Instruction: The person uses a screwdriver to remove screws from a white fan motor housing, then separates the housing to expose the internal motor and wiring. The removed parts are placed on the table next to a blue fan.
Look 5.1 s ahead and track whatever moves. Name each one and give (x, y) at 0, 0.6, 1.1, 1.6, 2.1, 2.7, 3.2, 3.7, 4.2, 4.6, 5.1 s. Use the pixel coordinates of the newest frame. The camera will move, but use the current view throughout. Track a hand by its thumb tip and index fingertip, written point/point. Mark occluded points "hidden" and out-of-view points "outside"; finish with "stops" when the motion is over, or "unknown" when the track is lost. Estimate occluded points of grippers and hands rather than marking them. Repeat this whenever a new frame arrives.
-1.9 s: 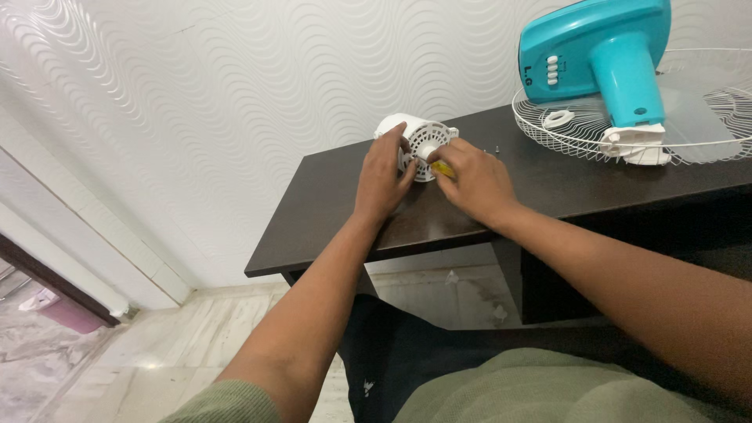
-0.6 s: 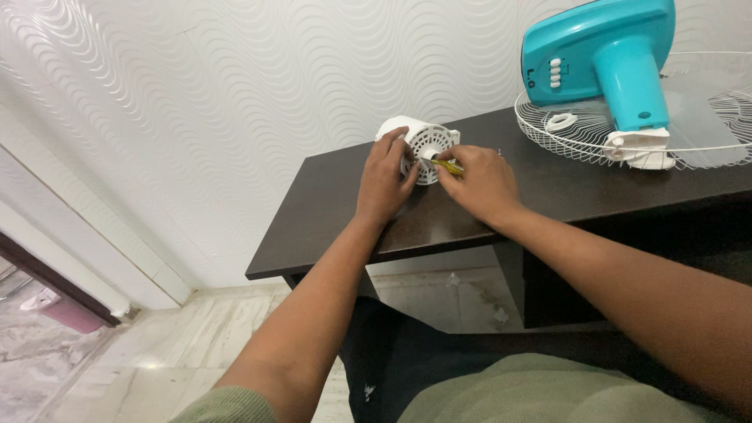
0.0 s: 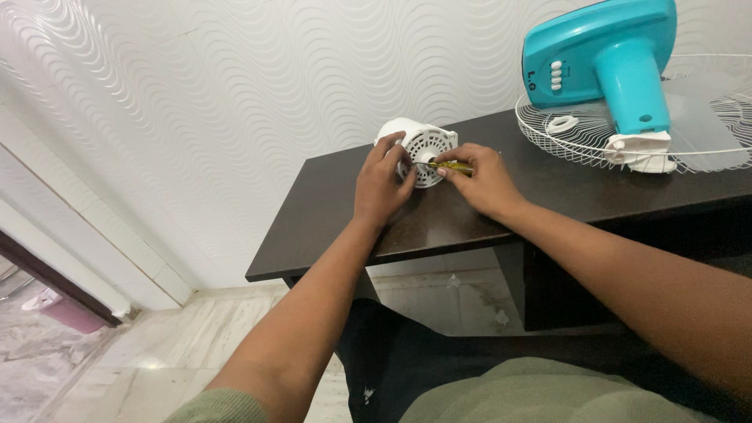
left hand: (414, 170)/(405, 163) (419, 171)/(413, 162) (421, 171)/(414, 164) (422, 170)/(415, 160) (415, 166)/(415, 155) (413, 165)/(409, 162) (431, 188)/(415, 128) (429, 186)/(416, 128) (427, 188)/(414, 126) (427, 186)/(408, 124) (418, 116)/(405, 123)

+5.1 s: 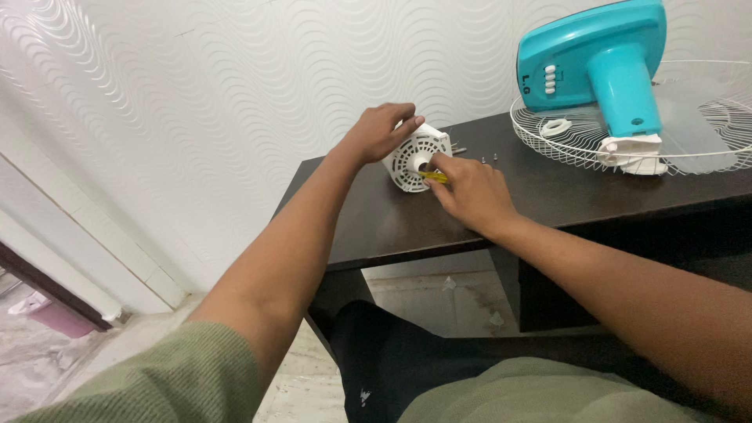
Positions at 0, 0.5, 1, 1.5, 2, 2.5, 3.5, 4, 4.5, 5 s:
left hand: (419, 121)/(405, 128) (428, 116)/(422, 124) (429, 116)/(418, 121) (428, 118)/(420, 123) (428, 119)/(419, 125) (427, 120)/(420, 125) (426, 120)/(421, 125) (427, 120)/(420, 126) (401, 100)/(395, 90) (404, 149)/(362, 131)

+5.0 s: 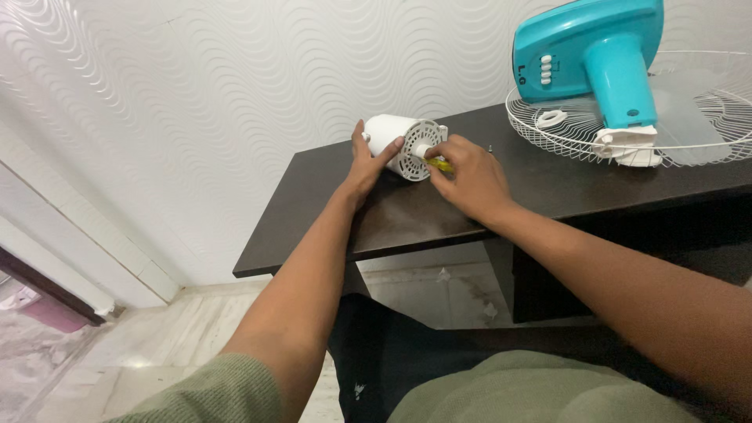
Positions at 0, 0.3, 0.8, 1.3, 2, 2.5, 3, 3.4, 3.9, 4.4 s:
left hand: (400, 142)/(357, 123) (415, 170)/(358, 119) (413, 169)/(360, 117) (414, 168)/(361, 117) (413, 171)/(375, 114) (412, 171)/(374, 114) (412, 171)/(378, 117) stops

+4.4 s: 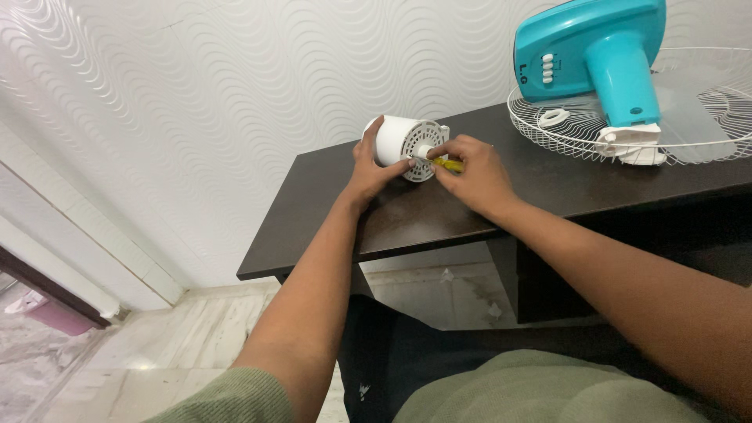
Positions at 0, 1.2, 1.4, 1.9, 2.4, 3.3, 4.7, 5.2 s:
left hand: (412, 165)/(379, 117) (412, 165)/(379, 117) (412, 165)/(379, 117) (412, 167)/(379, 118) (413, 166)/(378, 115) (413, 166)/(380, 117) (390, 137)/(377, 118) (391, 140)/(379, 119)

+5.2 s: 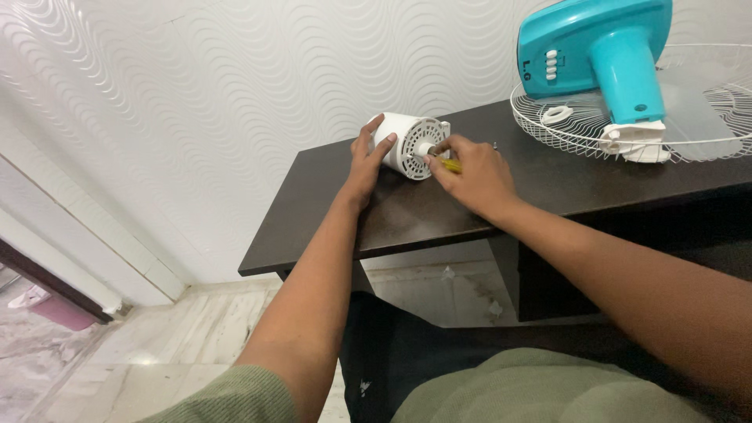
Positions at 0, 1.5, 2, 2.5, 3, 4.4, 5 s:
left hand: (392, 137)/(379, 116) (391, 139)/(381, 120) (392, 140)/(381, 120) (392, 140)/(380, 120) (412, 144)/(396, 129) (407, 145)/(393, 119) (397, 141)/(378, 119)
right hand: (431, 163)/(443, 157) (434, 171)/(430, 163) (435, 171)/(433, 159) (431, 168)/(430, 159) (430, 166)/(431, 157) (431, 161)/(432, 158) (434, 173)/(423, 160)

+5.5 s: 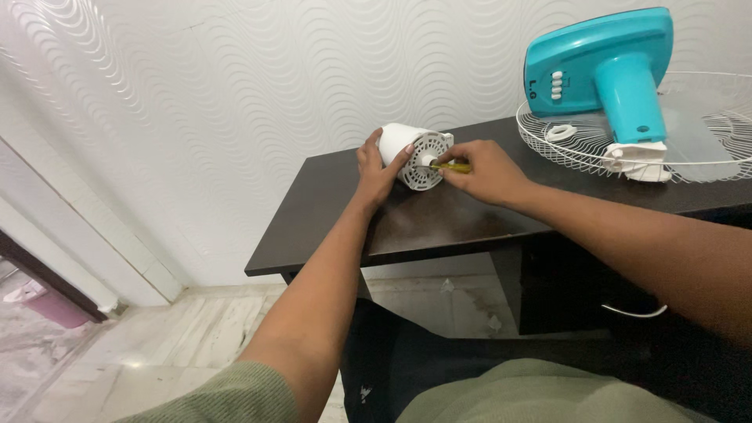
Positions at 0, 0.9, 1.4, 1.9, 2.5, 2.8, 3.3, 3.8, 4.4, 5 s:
yellow-handled screwdriver: (450, 167) (435, 148) (439, 150) (449, 166) (453, 175) stops
right hand: (443, 173)/(439, 163) (438, 151)/(433, 145) (441, 162)/(437, 155) (437, 171)/(437, 166) (439, 174)/(437, 168) (438, 175)/(437, 169) (437, 181)/(435, 173) (443, 184)/(437, 172) (445, 184)/(435, 174) (436, 180)/(434, 172)

